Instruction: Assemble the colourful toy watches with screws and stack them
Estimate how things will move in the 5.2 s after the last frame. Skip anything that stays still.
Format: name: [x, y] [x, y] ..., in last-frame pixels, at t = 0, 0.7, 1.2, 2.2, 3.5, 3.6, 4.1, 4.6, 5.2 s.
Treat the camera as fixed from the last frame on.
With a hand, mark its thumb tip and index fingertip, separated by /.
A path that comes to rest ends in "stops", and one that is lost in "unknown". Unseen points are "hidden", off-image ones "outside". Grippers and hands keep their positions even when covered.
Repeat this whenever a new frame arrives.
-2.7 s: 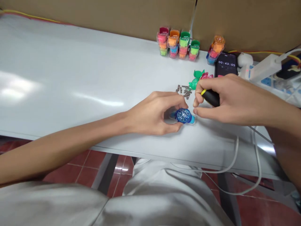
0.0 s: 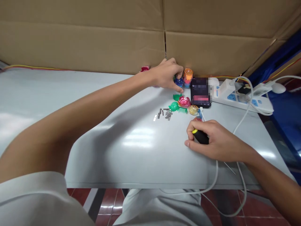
black and yellow screwdriver: [204, 140] [204, 141] [203, 142] [215, 101] [198, 114] [198, 114] [198, 118] [201, 113] [202, 116]
green toy watch body: hidden hidden hidden [168, 98] [166, 136] stops
left hand: [182, 93]/[178, 81] [182, 88]/[178, 77] [180, 89]/[176, 81] [165, 108]/[167, 99] [157, 124]/[163, 123] [157, 124]/[163, 123] [162, 125]/[167, 123] [159, 125]/[162, 127] [157, 124]/[164, 125]
right hand: [190, 142]/[194, 142] [190, 143]/[194, 143] [189, 144]/[194, 144] [215, 102]/[230, 91] [196, 119]/[204, 107] [195, 119]/[203, 108] [197, 121]/[205, 109] [199, 117]/[207, 105] [199, 119]/[207, 105]

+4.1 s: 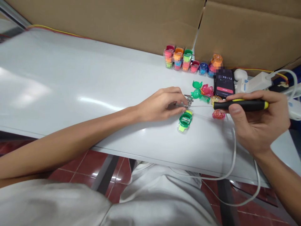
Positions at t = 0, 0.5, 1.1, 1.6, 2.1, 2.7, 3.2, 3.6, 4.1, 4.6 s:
black and yellow screwdriver: [230, 105] [232, 102] [234, 105] [236, 115] [235, 117] [237, 116] [236, 116] [237, 114] [239, 111] [237, 110]
small metal blade: [182, 105] [183, 106] [185, 108] [185, 115] [186, 120] [186, 120] [186, 120] [187, 120] [185, 120] [184, 119]
left hand: [184, 109]/[187, 109] [179, 109]/[181, 111] [178, 108]/[184, 110] [179, 109]/[186, 113] [179, 112]/[186, 118] [176, 112]/[185, 118] [187, 120]/[189, 121] [188, 117]/[190, 120] [186, 118]/[191, 124] [178, 111]/[184, 115]
right hand: [226, 110]/[245, 96] [227, 106]/[245, 93] [229, 108]/[247, 93] [227, 117]/[243, 102] [226, 116]/[242, 109] [233, 112]/[249, 107] [228, 117]/[245, 109] unknown

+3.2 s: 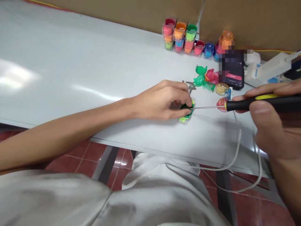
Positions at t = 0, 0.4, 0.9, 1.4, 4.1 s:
black and yellow screwdriver: [247, 105] [248, 102] [250, 99] [249, 98] [255, 101]
left hand: [188, 110]/[190, 111] [190, 106]/[192, 110] [188, 107]/[192, 115] [179, 99]/[185, 105] [190, 105]/[194, 104]

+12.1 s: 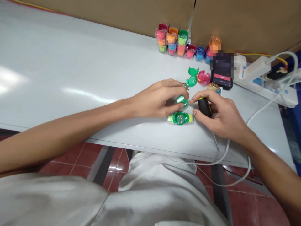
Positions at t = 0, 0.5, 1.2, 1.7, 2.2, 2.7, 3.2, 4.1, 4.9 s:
black and yellow screwdriver: [207, 113] [205, 120] [207, 118] [209, 116] [207, 118] [203, 120] stops
green toy watch body: [181, 118] [181, 119] [185, 115] [187, 112] [174, 115] [177, 112] stops
green watch dial cover: [182, 101] [180, 104] [183, 112] [181, 104] [184, 106] [173, 109] [180, 110] stops
left hand: [182, 105]/[188, 102] [180, 107]/[189, 102] [183, 117]/[187, 113] [184, 112]/[181, 109] [184, 112]/[183, 108] [172, 115]/[170, 114] [180, 116]/[176, 116] [180, 118]/[181, 118] [176, 118]/[181, 118]
right hand: [197, 113]/[194, 102] [193, 124]/[192, 114] [194, 121]/[194, 111] [195, 120]/[196, 109] [195, 121]/[194, 110] [188, 119]/[183, 109] [189, 118]/[186, 108] [190, 119]/[187, 109] [190, 118]/[189, 108]

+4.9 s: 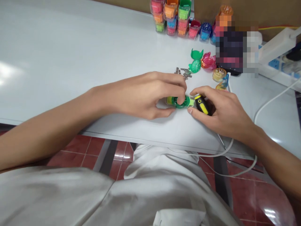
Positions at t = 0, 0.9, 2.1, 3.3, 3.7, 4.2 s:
black and yellow screwdriver: [206, 109] [207, 109] [210, 111] [215, 109] stops
green toy watch body: [181, 101] [182, 110] [182, 109] [182, 109] [177, 110] [185, 111]
green watch dial cover: [181, 100] [182, 109] [182, 107] [182, 108] [177, 109] [185, 111]
left hand: [177, 109]/[183, 108] [180, 125]/[182, 104] [183, 128]/[189, 104] [183, 135]/[193, 98] [181, 127]/[183, 98] [179, 127]/[203, 97]
right hand: [193, 109]/[191, 98] [194, 109]/[194, 101] [193, 111]/[194, 103] [203, 104]/[197, 106] [200, 106]/[197, 109] [203, 106]/[200, 108]

